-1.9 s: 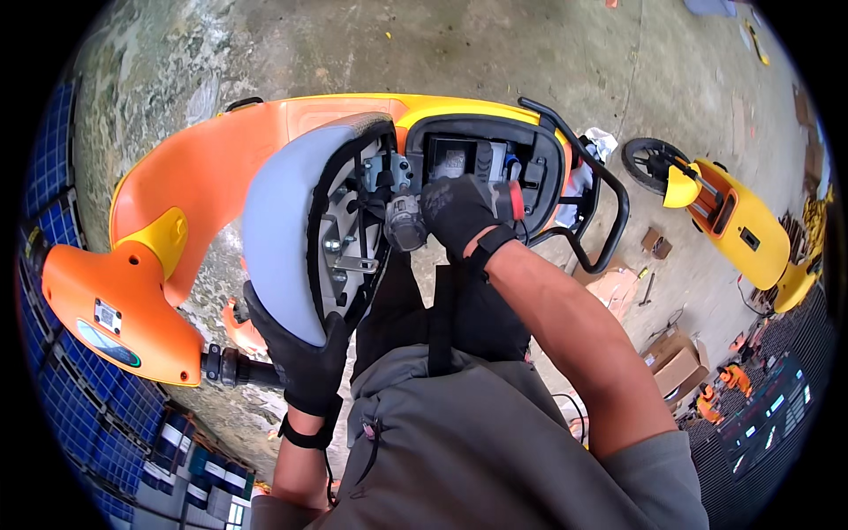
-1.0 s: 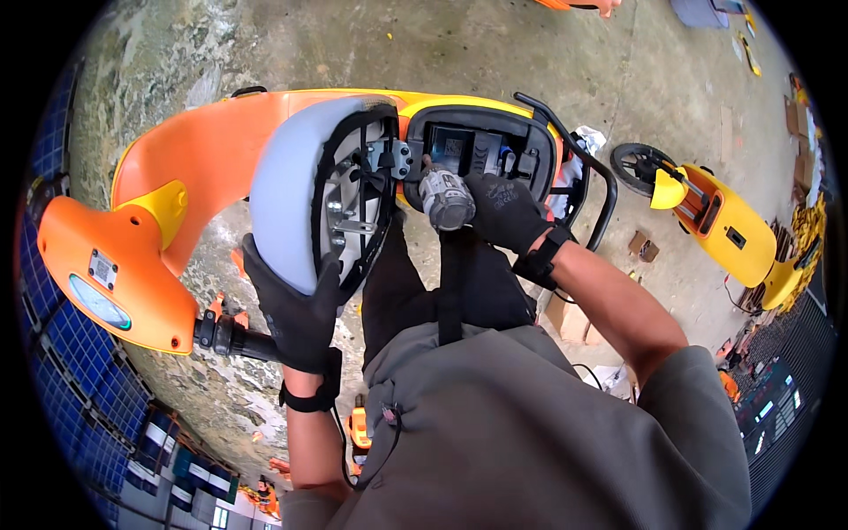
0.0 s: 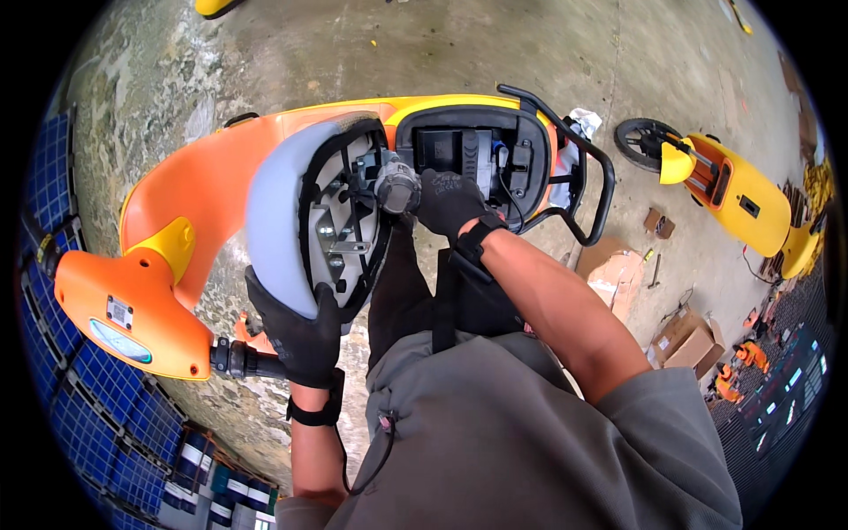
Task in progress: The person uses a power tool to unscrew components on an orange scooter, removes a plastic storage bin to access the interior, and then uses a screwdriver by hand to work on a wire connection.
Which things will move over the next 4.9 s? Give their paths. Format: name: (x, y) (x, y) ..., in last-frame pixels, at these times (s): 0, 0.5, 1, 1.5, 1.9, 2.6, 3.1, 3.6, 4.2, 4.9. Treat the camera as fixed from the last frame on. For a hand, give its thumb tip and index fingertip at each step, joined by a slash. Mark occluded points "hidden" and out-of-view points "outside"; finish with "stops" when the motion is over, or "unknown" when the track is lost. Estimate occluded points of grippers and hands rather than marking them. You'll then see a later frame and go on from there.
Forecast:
grey cordless impact driver: (400, 187) (447, 192) (531, 186) (638, 278) (595, 316) (585, 322) (594, 319) (620, 294) (616, 302) (612, 301)
grey scooter seat: (318, 215) (322, 215) (322, 220) (356, 221) (337, 222) stops
black battery cable: (509, 199) (509, 199) (509, 199) (509, 199) (509, 199) (509, 199) (511, 207) (487, 203) (476, 203) (475, 198)
left hand: (322, 289)/(254, 267) (333, 286)/(262, 268) (335, 284)/(252, 254) (389, 272)/(294, 249) (340, 259)/(256, 242) (454, 312)/(447, 287) (506, 219)/(505, 224) (463, 218)/(455, 214) (450, 212)/(440, 206) (458, 216)/(446, 216)
right hand: (425, 204)/(426, 191) (460, 171)/(463, 168) (526, 218)/(520, 187) (616, 295)/(625, 278) (587, 330)/(592, 317) (575, 342)/(581, 337) (591, 340)/(594, 335) (614, 315)/(616, 315) (613, 321)/(613, 321) (607, 321)/(609, 320)

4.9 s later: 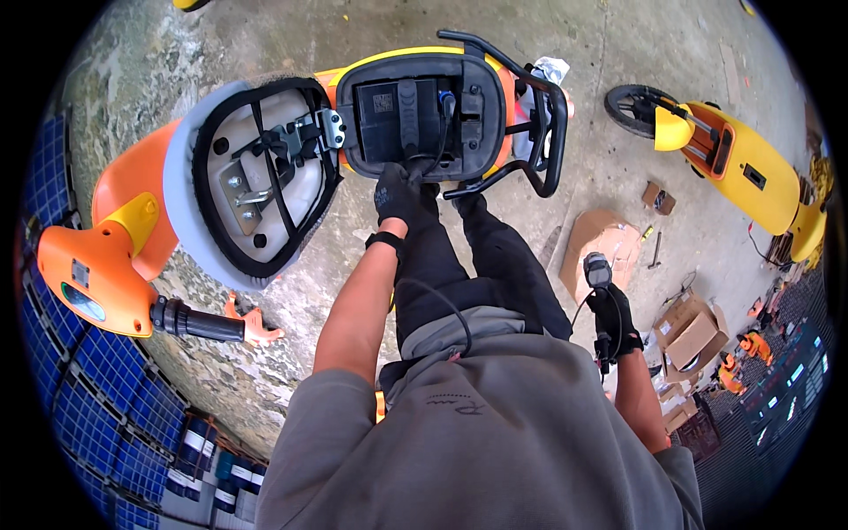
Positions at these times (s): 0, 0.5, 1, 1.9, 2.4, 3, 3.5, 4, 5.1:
grey cordless impact driver: (598, 273) (598, 268) (586, 245) (575, 290) (571, 282) (579, 280) (579, 287) (565, 284) (573, 269)
grey scooter seat: (252, 183) (252, 183) (261, 178) (403, 117) (407, 115) (401, 113) (404, 111) (325, 129) (365, 128)
left hand: (416, 176)/(403, 177) (408, 189)/(384, 170) (253, 237)/(185, 203) (511, 171)/(524, 131) (487, 173)/(494, 119) (504, 167)/(511, 129) (510, 178)/(517, 145) (413, 216)/(397, 198) (454, 190)/(438, 115)
right hand: (592, 295)/(596, 295) (592, 290)/(596, 289) (580, 269)/(584, 268) (564, 307)/(566, 313) (560, 301)/(563, 302) (565, 300)/(569, 303) (566, 305)/(569, 310) (553, 304)/(555, 308) (561, 291)/(565, 293)

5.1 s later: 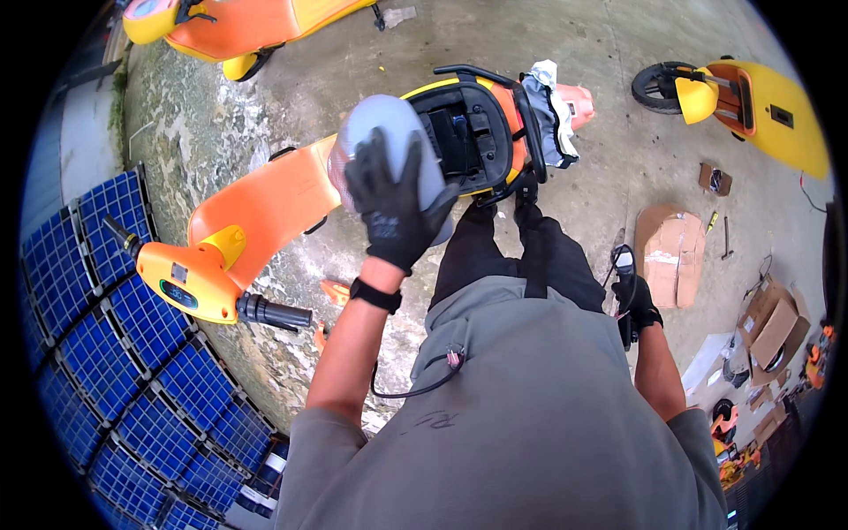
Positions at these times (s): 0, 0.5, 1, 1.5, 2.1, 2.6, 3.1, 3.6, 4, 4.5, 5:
grey cordless impact driver: (624, 262) (624, 290) (625, 276) (625, 269) (620, 270) (629, 261) (634, 277) (632, 271) (649, 239) (633, 199) (615, 233)
grey scooter seat: (384, 156) (434, 146) (431, 144) (424, 140) (421, 147) (433, 141) (426, 142) (428, 148) (424, 146) (436, 147) (436, 147)
left hand: (454, 189)/(418, 135) (494, 175)/(465, 122) (497, 164)/(483, 126) (497, 153)/(481, 125) (482, 137)/(468, 127) (501, 162)/(484, 121) (520, 140)/(511, 119) (522, 147)/(514, 124) (522, 136)/(510, 102) (337, 282)/(317, 295) (289, 270)/(282, 279)
right hand: (615, 286)/(620, 289) (612, 311)/(616, 315) (614, 298)/(618, 301) (613, 287)/(616, 293) (610, 290)/(613, 292) (621, 282)/(624, 285) (624, 298)/(627, 302) (623, 294)/(628, 296) (645, 267)/(649, 268) (636, 228)/(638, 220) (613, 265)/(624, 261)

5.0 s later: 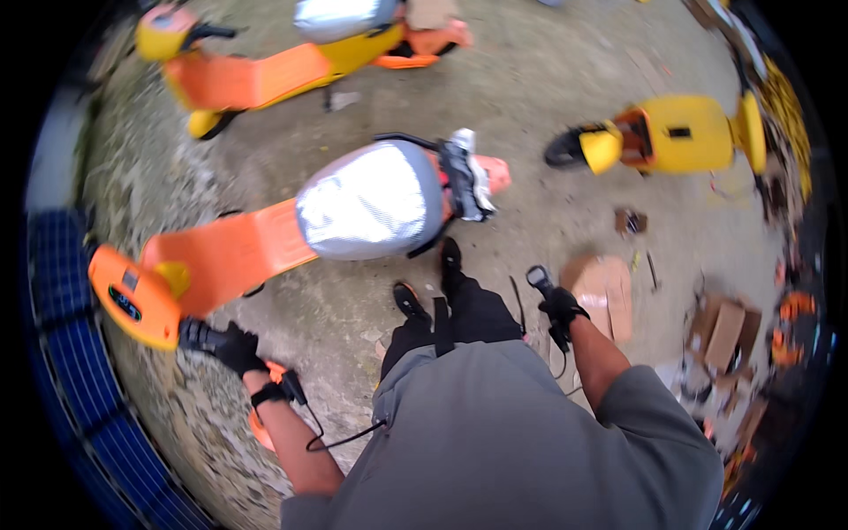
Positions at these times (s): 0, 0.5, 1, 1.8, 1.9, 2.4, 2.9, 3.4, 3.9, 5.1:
grey cordless impact driver: (539, 280) (566, 344) (600, 298) hidden hidden hidden hidden hidden hidden hidden
orange and yellow scooter: (278, 236) (278, 236) (278, 236) (278, 236) (278, 236) (278, 236) (283, 245) (251, 247) (279, 250) (267, 218)
left hand: (229, 310)/(221, 322) (222, 333)/(213, 316) (272, 377)/(254, 366) (323, 401)/(321, 400) (322, 401)/(320, 400) (251, 327)/(237, 348) (256, 304)/(246, 325) (244, 366)/(235, 364) (232, 364)/(225, 368) (191, 338)/(166, 343)
right hand: (541, 308)/(552, 305) (557, 358)/(564, 355) (594, 314)/(604, 309) (591, 383)/(581, 380) (573, 423)/(558, 422) outside (263, 280)/(250, 274) (141, 161)/(106, 178) (156, 150)/(124, 174) (160, 124)/(135, 134)

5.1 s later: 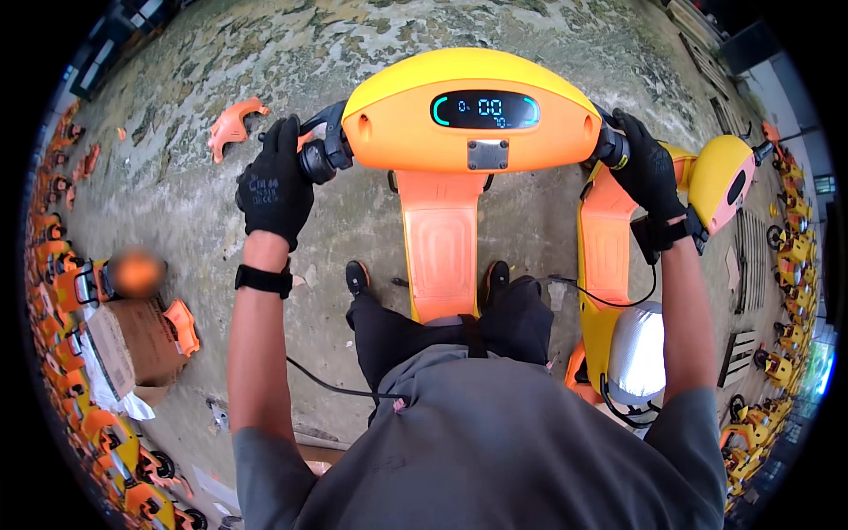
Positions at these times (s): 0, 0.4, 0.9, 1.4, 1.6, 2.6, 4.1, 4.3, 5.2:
orange and yellow scooter: (441, 258) (434, 160) (444, 47) (434, 12) (432, 7) (444, 66) (442, 183) (437, 123) (433, 36)
left hand: (299, 167)/(295, 123) (321, 62)/(323, 37) outside outside outside outside (313, 75)/(312, 37) (329, 24)/outside outside
right hand: (610, 156)/(616, 115) (584, 67)/(582, 33) outside outside outside (563, 24)/outside (587, 85)/(587, 56) (571, 46)/(568, 18) outside

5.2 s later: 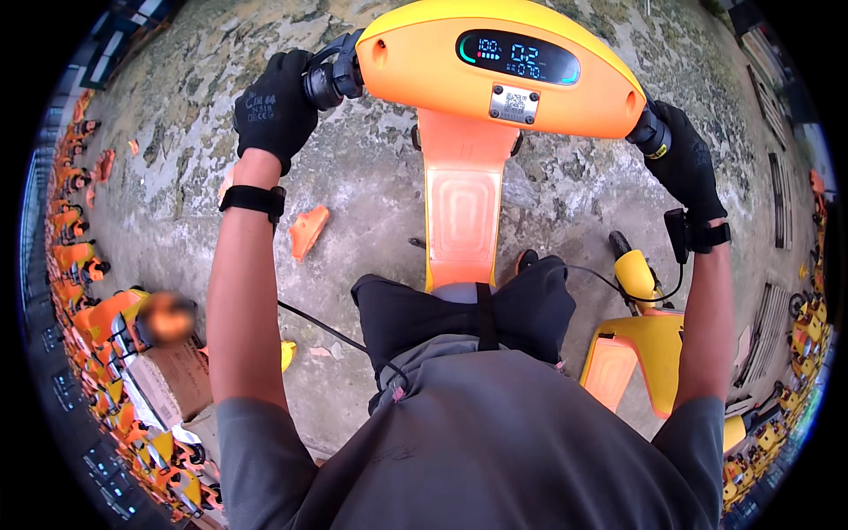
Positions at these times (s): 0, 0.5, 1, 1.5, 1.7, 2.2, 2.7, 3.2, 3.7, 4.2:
orange and yellow scooter: (462, 215) (477, 231) (504, 191) (502, 176) (500, 184) (503, 206) (476, 257) (439, 355) (439, 418) (436, 457)
left hand: (308, 91)/(308, 63) (312, 97)/(312, 47) (327, 52)/(338, 5) (309, 66)/(315, 16) (306, 69)/(311, 20) (302, 85)/(305, 29) (283, 139)/(279, 83) (286, 255)/(265, 210) (304, 336)/(273, 311) (317, 390)/(283, 376)
right hand: (652, 145)/(655, 108) (656, 154)/(663, 115) (650, 138)/(657, 93) (641, 132)/(657, 93) (642, 140)/(656, 98) (645, 156)/(660, 117) (638, 189)/(657, 145) (631, 294)/(655, 254) (622, 359)/(642, 330) (597, 412)/(616, 400)

